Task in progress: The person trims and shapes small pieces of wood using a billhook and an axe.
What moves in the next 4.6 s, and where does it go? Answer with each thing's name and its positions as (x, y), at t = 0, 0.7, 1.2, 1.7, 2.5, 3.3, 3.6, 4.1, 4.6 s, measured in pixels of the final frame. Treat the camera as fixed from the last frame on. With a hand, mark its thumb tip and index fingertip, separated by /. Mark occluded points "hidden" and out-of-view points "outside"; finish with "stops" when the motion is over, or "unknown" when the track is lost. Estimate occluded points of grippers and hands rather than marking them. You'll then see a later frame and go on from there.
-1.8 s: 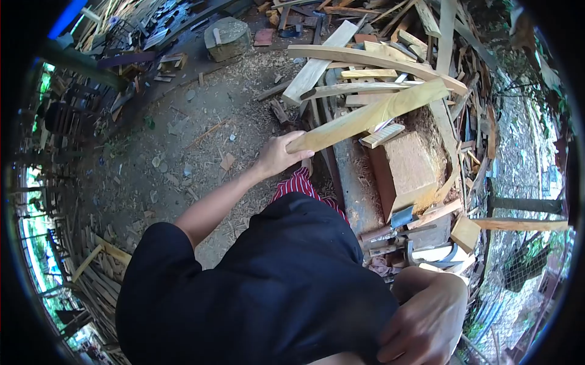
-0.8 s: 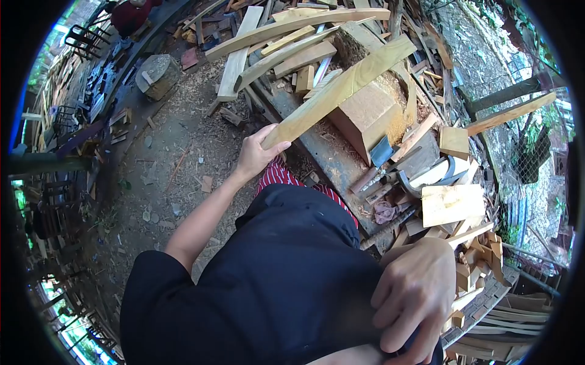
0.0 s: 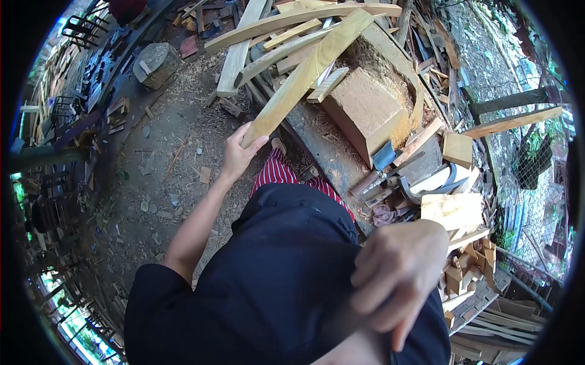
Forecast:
long yellowish tapered wooden slat: (306, 75) (307, 69) (338, 96) (325, 124) (384, 74) (380, 89) (382, 92) (381, 99) (373, 98)
left hand: (267, 138)/(259, 124) (256, 111)/(291, 133) (286, 126)/(292, 135) (268, 133)/(260, 135) (359, 133)/(379, 111) (91, 195)/(112, 221) (69, 231)/(82, 243) (55, 245)/(67, 257) (62, 273)/(72, 280)
right hand: (392, 347)/(381, 309) (299, 102)/(293, 101) (313, 119)/(310, 132) (388, 138)/(386, 114) (370, 139)/(389, 141) (359, 134)/(386, 124) (360, 133)/(385, 126) (364, 143)/(381, 138) (349, 148)/(367, 135)

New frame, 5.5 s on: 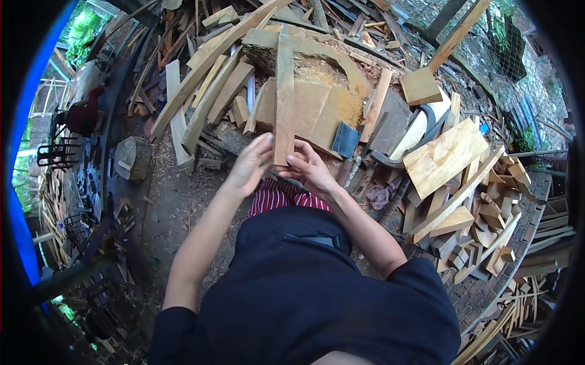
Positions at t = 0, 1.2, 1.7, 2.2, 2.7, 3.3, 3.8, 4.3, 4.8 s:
long yellowish tapered wooden slat: (284, 96) (292, 99) (295, 96) (294, 101) (297, 96) (297, 95) (290, 103) (291, 105) (273, 97)
long-handled billhook: (408, 178) (408, 178) (408, 178) (408, 178) (404, 186) (400, 211) (399, 204) (448, 232) (389, 191)
crumpled pink rag: (378, 195) (378, 195) (378, 195) (378, 195) (378, 195) (377, 213) (395, 191) (432, 220) (357, 222)
left hand: (268, 135)/(274, 133) (268, 162)/(254, 137) (271, 160)/(254, 138) (268, 153)/(264, 147) (258, 152)/(258, 140) (259, 151)/(260, 141) (259, 150)/(261, 143) (257, 147)/(260, 142) (247, 150)/(251, 142)
right hand: (289, 155)/(288, 143) (338, 180)/(341, 164) (339, 177)/(339, 165) (348, 178)/(350, 166) (394, 188)/(406, 186) (384, 216)/(379, 220) (394, 200)/(388, 206) (440, 224)/(444, 225) (371, 199)/(384, 198)

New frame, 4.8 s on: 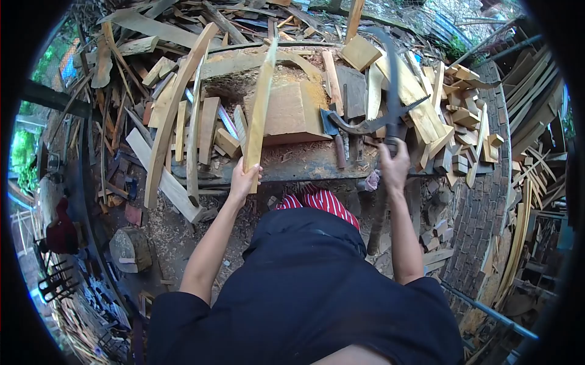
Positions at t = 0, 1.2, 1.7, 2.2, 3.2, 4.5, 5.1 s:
long yellowish tapered wooden slat: (260, 109) (262, 104) (262, 99) (263, 99) (263, 102) (238, 125) (213, 136)
long-handled billhook: (391, 132) (295, 102) stops
hand saw with curved handle: (375, 124) (377, 125) (339, 94) stops
wide pale wooden board: (413, 96) (413, 96) (413, 96) (429, 92) (437, 113) stops
thick square wooden block: (360, 53) (360, 53) (360, 53) (360, 53) (360, 53) (312, 62) (261, 112)
left hand: (260, 165)/(257, 158) (269, 151)/(266, 149) (268, 147)/(265, 146) (268, 146)/(264, 144) (274, 153)/(270, 151) (262, 172)/(259, 171) (246, 196)/(243, 194)
right hand: (382, 146)/(389, 141) (373, 123)/(371, 127) (392, 95)/(380, 99) (449, 130)/(443, 126) (371, 68)/(375, 71) (322, 81)/(321, 58) (279, 141)/(260, 133)

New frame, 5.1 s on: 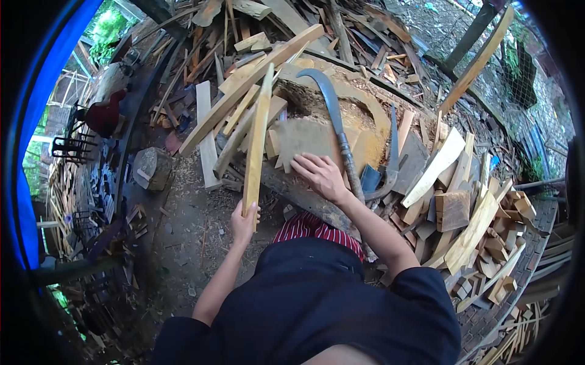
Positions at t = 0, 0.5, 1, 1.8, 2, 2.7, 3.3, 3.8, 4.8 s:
long yellowish tapered wooden slat: (258, 137) (275, 151) (279, 99) (283, 136) (277, 146) (256, 154) stops
long-handled billhook: (346, 148) (348, 159) (362, 163) (368, 183) (351, 170) (325, 144) (330, 158) (324, 156) (327, 160)
left hand: (254, 203)/(253, 199) (245, 212)/(241, 202) (283, 162)/(269, 151) (249, 198)/(244, 184) (243, 207)/(236, 189) (218, 199)/(218, 189) (216, 196)/(214, 182) (217, 196)/(216, 187) (218, 202)/(218, 183)
right hand: (306, 177)/(293, 162) (345, 163)/(354, 144) (354, 175)/(361, 171) (360, 191)/(372, 176) (343, 175)/(354, 157) (322, 154)/(333, 124) (330, 160)/(331, 142) (326, 163)/(332, 141) (332, 153)/(329, 141)

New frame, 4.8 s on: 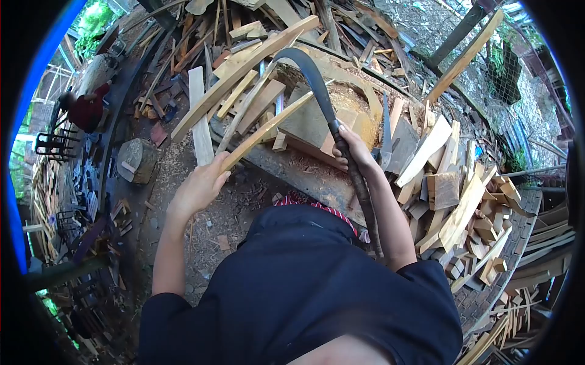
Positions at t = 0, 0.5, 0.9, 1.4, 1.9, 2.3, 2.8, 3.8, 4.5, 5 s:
long yellowish tapered wooden slat: (270, 125) (269, 125) (251, 147) (269, 149) (246, 145) (241, 159) (237, 161) (261, 155) (291, 137) (291, 128)
long-handled billhook: (337, 132) (360, 74) (314, 141) (374, 142) (417, 173) (421, 179) (421, 179) (421, 179) (420, 185) (418, 189)
thick square wooden block: (306, 123) (306, 123) (306, 123) (306, 123) (306, 123) (288, 105) (314, 64) (324, 116) stops
left hand: (226, 174)/(225, 156) (227, 169)/(224, 154) (218, 191)/(218, 171) (241, 186)/(246, 174) (232, 182)/(236, 177) (230, 198)/(233, 191) (229, 202)/(231, 193) (245, 197)/(248, 185) (259, 167)/(259, 150) (261, 168)/(265, 142)
right hand: (339, 128)/(333, 118) (355, 89)/(373, 57) (315, 145)/(317, 130) (370, 146)/(382, 132) (410, 179)/(422, 171) (286, 105)/(313, 90) (325, 77)/(348, 69) (334, 111)/(351, 106) (410, 190)/(417, 195) (408, 191)/(417, 197)

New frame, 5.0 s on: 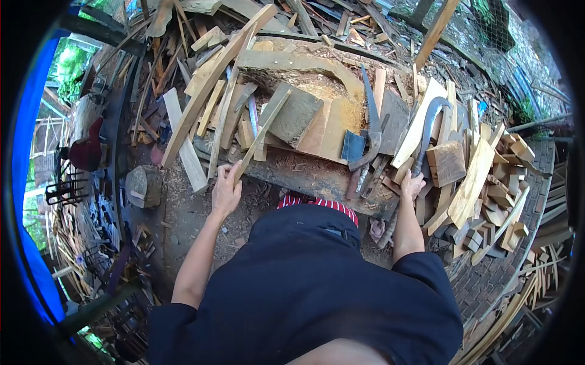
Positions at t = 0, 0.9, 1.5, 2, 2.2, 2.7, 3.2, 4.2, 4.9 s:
long yellowish tapered wooden slat: (261, 135) (280, 134) (274, 136) (272, 134) (270, 132) (275, 138) stops
long-handled billhook: (418, 167) (357, 147) (340, 147) (368, 121) (336, 140) (341, 152) (356, 121) (337, 145) (330, 147)
left hand: (241, 182)/(238, 157) (253, 167)/(249, 158) (249, 167)/(242, 159) (245, 166)/(239, 159) (242, 165)/(237, 158) (248, 168)/(242, 160) (248, 165)/(241, 158) (246, 167)/(239, 161) (256, 173)/(249, 164)
right hand: (408, 169)/(419, 173) (351, 149)/(356, 140) (341, 150)/(345, 135) (358, 135)/(376, 96) (339, 153)/(344, 129) (346, 159)/(348, 141) (351, 129)/(365, 98) (342, 153)/(347, 133) (330, 150)/(335, 132)

